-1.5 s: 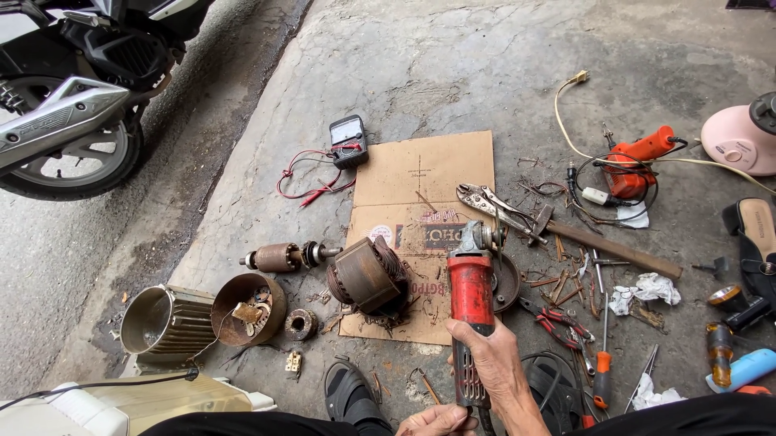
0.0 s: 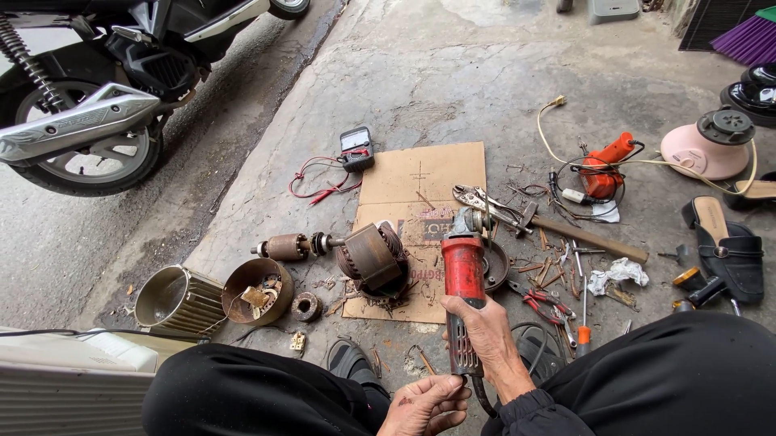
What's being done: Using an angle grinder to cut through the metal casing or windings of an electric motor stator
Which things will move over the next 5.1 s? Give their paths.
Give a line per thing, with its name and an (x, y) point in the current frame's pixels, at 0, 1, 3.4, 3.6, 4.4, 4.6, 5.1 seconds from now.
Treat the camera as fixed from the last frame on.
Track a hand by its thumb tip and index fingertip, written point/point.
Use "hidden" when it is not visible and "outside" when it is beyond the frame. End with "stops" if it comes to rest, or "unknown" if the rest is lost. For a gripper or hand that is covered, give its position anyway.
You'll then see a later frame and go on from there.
red angle grinder: (464, 281) (472, 286) (441, 289) (449, 284) (449, 270) (450, 251) (443, 249)
left hand: (452, 381)/(459, 385) (438, 370)/(442, 385) (444, 350)/(436, 336) (449, 348)/(423, 336) (406, 321)/(437, 311) (411, 316)/(442, 312) (424, 324)/(442, 330)
right hand: (447, 302)/(452, 304) (456, 307)/(461, 313) (427, 300)/(425, 306) (433, 295)/(431, 301) (455, 271)/(424, 276) (439, 250)/(432, 255) (419, 256)/(431, 245)

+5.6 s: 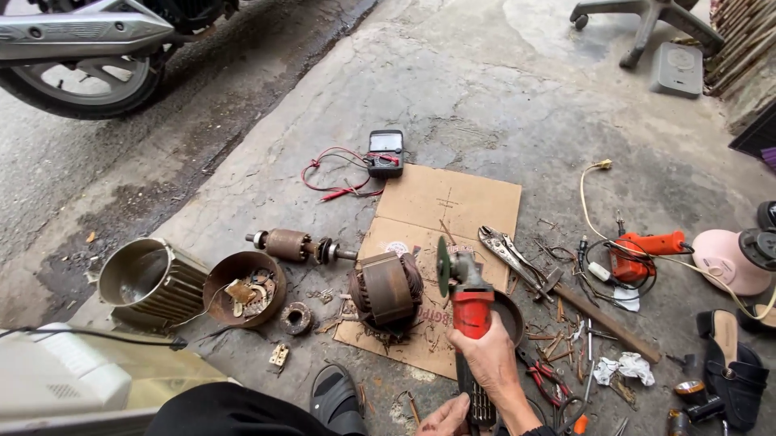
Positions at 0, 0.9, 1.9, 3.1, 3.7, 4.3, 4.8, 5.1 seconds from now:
red angle grinder: (472, 321) (453, 320) (452, 315) stops
left hand: (461, 403)/(469, 401) (485, 399)/(453, 355) (484, 392)/(456, 350) (387, 329)/(380, 271) (380, 323)/(381, 270) stops
right hand: (450, 337)/(466, 323) (439, 335)/(450, 323) stops

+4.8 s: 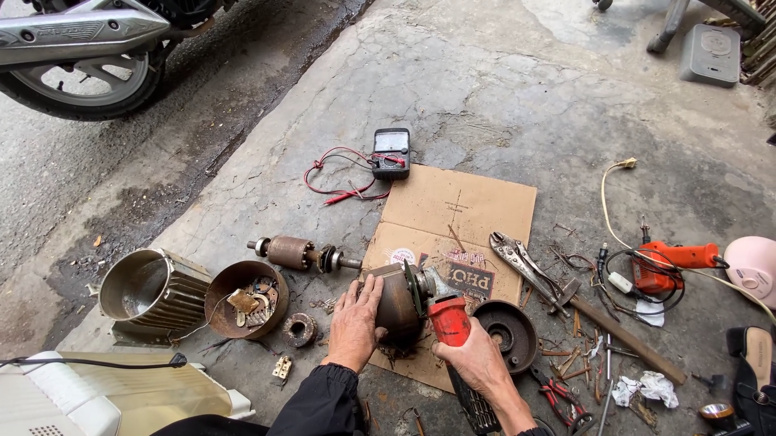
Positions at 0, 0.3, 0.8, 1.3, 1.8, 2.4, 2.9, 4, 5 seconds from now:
red angle grinder: (451, 326) (450, 326) (449, 325) (456, 325) (458, 341) (469, 366) (465, 369) (463, 357) (459, 352)
right hand: (437, 350)/(451, 335) (437, 349)/(452, 336) (436, 348)/(452, 334) (440, 347)/(454, 332) (443, 364)/(458, 350) (454, 392)/(468, 373) (449, 394)/(466, 374) (449, 384)/(468, 364) (445, 378)/(465, 358)

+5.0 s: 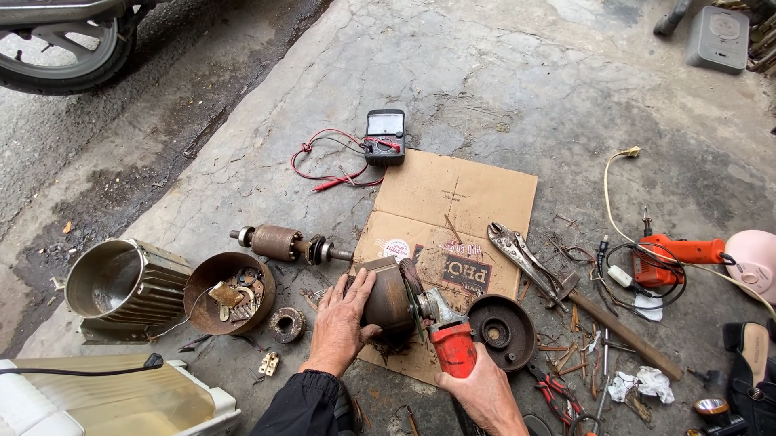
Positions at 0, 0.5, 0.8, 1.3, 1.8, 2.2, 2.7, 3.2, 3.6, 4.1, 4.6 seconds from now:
red angle grinder: (455, 352) (454, 347) (453, 344) (450, 336) (476, 359) (464, 381) (461, 373) (457, 367) (457, 364) (459, 363) (527, 385)
right hand: (439, 380)/(460, 358) (440, 375)/(457, 355) (439, 372)/(456, 355) (438, 363)/(453, 349) (457, 384)/(475, 361) (452, 411)/(464, 390) (450, 403)/(464, 385) (447, 396)/(461, 378) (446, 392)/(461, 374) (447, 394)/(461, 376) (501, 401)/(506, 388)

